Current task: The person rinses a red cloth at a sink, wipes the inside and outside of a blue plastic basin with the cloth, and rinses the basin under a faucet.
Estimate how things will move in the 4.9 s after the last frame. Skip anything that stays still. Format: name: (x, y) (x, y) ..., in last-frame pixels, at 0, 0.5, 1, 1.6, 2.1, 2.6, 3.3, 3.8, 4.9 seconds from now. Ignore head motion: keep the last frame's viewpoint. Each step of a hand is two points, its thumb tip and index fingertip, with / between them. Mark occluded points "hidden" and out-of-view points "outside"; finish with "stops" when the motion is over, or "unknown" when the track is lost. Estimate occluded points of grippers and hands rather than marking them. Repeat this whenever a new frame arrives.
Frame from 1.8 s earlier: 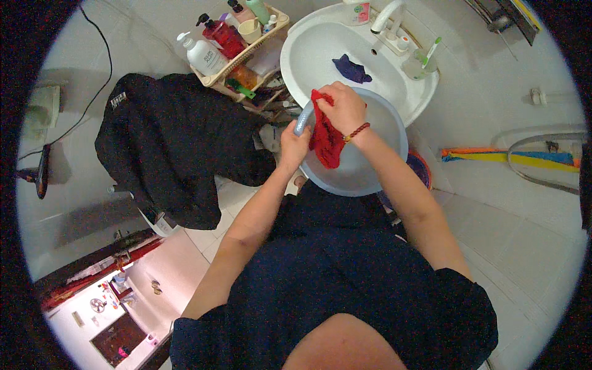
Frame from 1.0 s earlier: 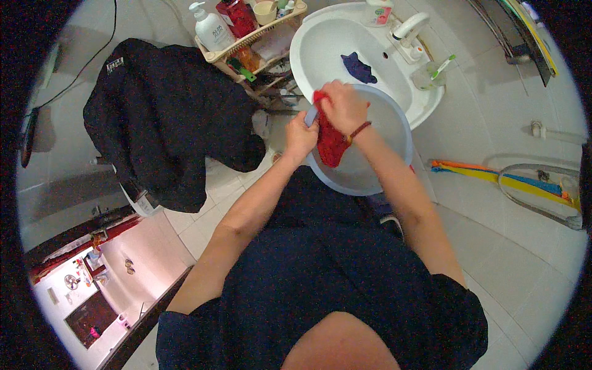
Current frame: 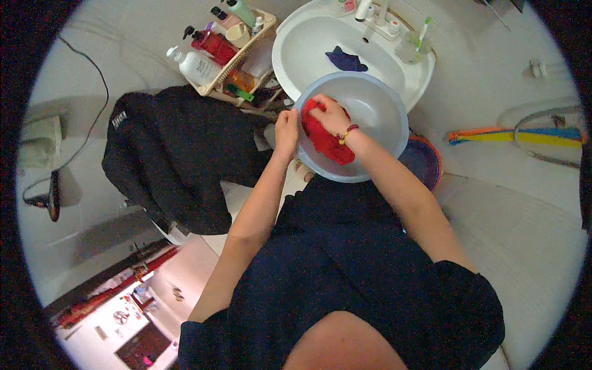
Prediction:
red cloth: (326, 135) (327, 126) stops
right hand: (311, 110)/(310, 102) (318, 95)/(321, 92) (305, 122)/(304, 117) (308, 132)/(307, 126) (305, 132)/(303, 127) (316, 91)/(320, 85) (307, 108)/(308, 101) (326, 82)/(332, 79) (312, 101)/(314, 95)

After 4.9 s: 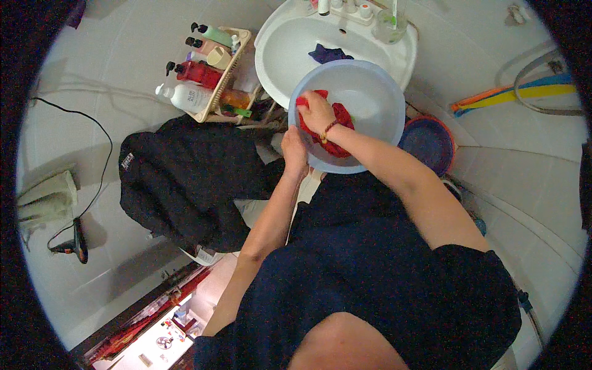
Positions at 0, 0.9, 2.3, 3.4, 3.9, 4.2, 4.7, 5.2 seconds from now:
light blue plastic basin: (347, 117) (341, 113) (341, 150) (362, 129) (358, 113) (366, 118) (369, 129) (352, 124)
red cloth: (327, 126) (326, 125) (320, 154) (334, 145) (327, 133) (336, 124) (341, 141) (333, 129)
left hand: (292, 126)/(303, 130) (290, 130)/(299, 133) (315, 183)/(307, 173) (323, 157)/(311, 137) (317, 151)/(301, 129) (327, 158)/(313, 135) (321, 160)/(312, 138) (309, 158)/(303, 141)
right hand: (301, 106)/(302, 100) (337, 97)/(326, 93) (309, 119)/(309, 123) (315, 141)/(306, 139) (302, 129)/(292, 123) (320, 76)/(312, 77) (312, 142)/(303, 138) (326, 96)/(328, 92)

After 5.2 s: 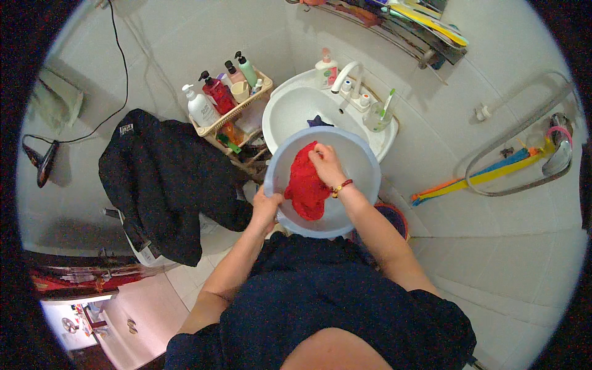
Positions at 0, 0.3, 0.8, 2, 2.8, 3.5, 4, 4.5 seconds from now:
light blue plastic basin: (323, 182) (286, 142) (282, 93) (291, 63) (287, 55) (285, 58) (272, 72) (274, 104)
red cloth: (307, 182) (277, 153) (272, 100) (291, 67) (290, 61) (286, 63) (271, 75) (269, 107)
left hand: (281, 198)/(279, 184) (252, 163)/(252, 153) (255, 107)/(256, 100) (281, 42)/(277, 45) (284, 32)/(281, 33) (280, 36)/(277, 37) (263, 49)/(261, 48) (244, 88)/(245, 85)
right hand: (311, 154)/(313, 152) (299, 125)/(304, 124) (326, 53)/(335, 54) (333, 63)/(330, 54) (330, 62)/(329, 52) (329, 63)/(325, 51) (336, 65)/(328, 49) (289, 107)/(296, 97)

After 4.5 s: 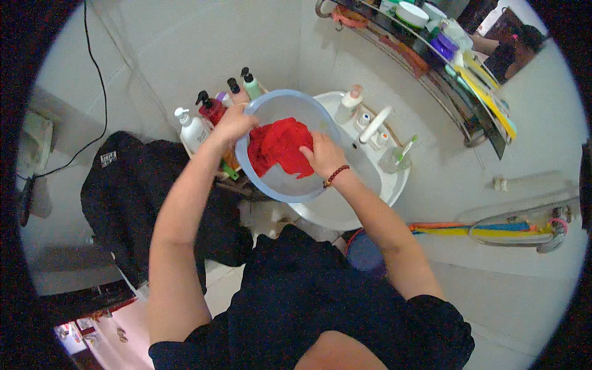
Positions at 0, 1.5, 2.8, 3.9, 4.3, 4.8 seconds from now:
light blue plastic basin: (289, 146) (321, 220) (326, 221) (335, 228) (335, 229) (329, 230)
red cloth: (281, 147) (311, 213) (311, 214) (330, 224) (324, 229) (324, 221)
left hand: (254, 125)/(253, 118) (282, 234)/(281, 218) (280, 213)/(288, 212) (281, 205)/(294, 210) (280, 201)/(290, 204) (296, 213)/(290, 197)
right hand: (305, 149)/(312, 137) (316, 189)/(321, 179) (297, 197)/(298, 194) (294, 210)/(293, 207) (301, 200)/(300, 197) (339, 189)/(342, 181)

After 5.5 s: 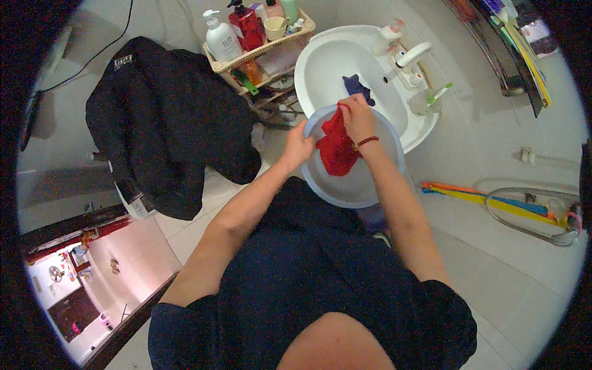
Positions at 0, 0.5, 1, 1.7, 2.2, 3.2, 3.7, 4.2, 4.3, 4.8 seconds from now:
left hand: (312, 139)/(314, 126) (316, 138)/(320, 125) (320, 132)/(323, 117) (311, 141)/(308, 129) (315, 138)/(312, 126) (311, 138)/(310, 127) (314, 136)/(314, 125) (316, 133)/(316, 125) (316, 130)/(315, 122) (313, 142)/(311, 131)
right hand: (340, 109)/(338, 107) (325, 125)/(323, 122) (329, 118)/(329, 114) (314, 130)/(313, 126) (329, 104)/(330, 102) (318, 113)/(320, 109) (319, 114)/(321, 111) (336, 101)/(339, 98) (340, 100)/(344, 96) (334, 97)/(338, 93)

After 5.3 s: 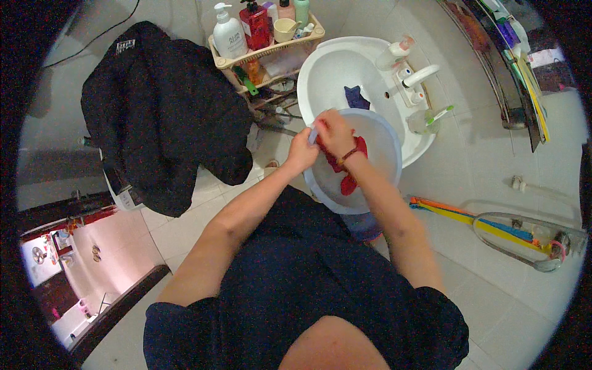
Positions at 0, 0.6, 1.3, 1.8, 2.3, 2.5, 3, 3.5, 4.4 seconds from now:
left hand: (314, 144)/(316, 135) (317, 153)/(312, 144) (318, 146)/(320, 135) (324, 154)/(320, 134) (320, 147)/(319, 131) (317, 147)/(319, 131) (312, 153)/(310, 141) (311, 148)/(310, 137) (304, 155)/(309, 138)
right hand: (320, 121)/(323, 120) (354, 106)/(358, 107) (321, 124)/(324, 123) (340, 108)/(346, 107) (320, 139)/(318, 135) (339, 117)/(339, 115) (341, 115)/(345, 112) (327, 119)/(328, 118) (323, 123)/(323, 122)

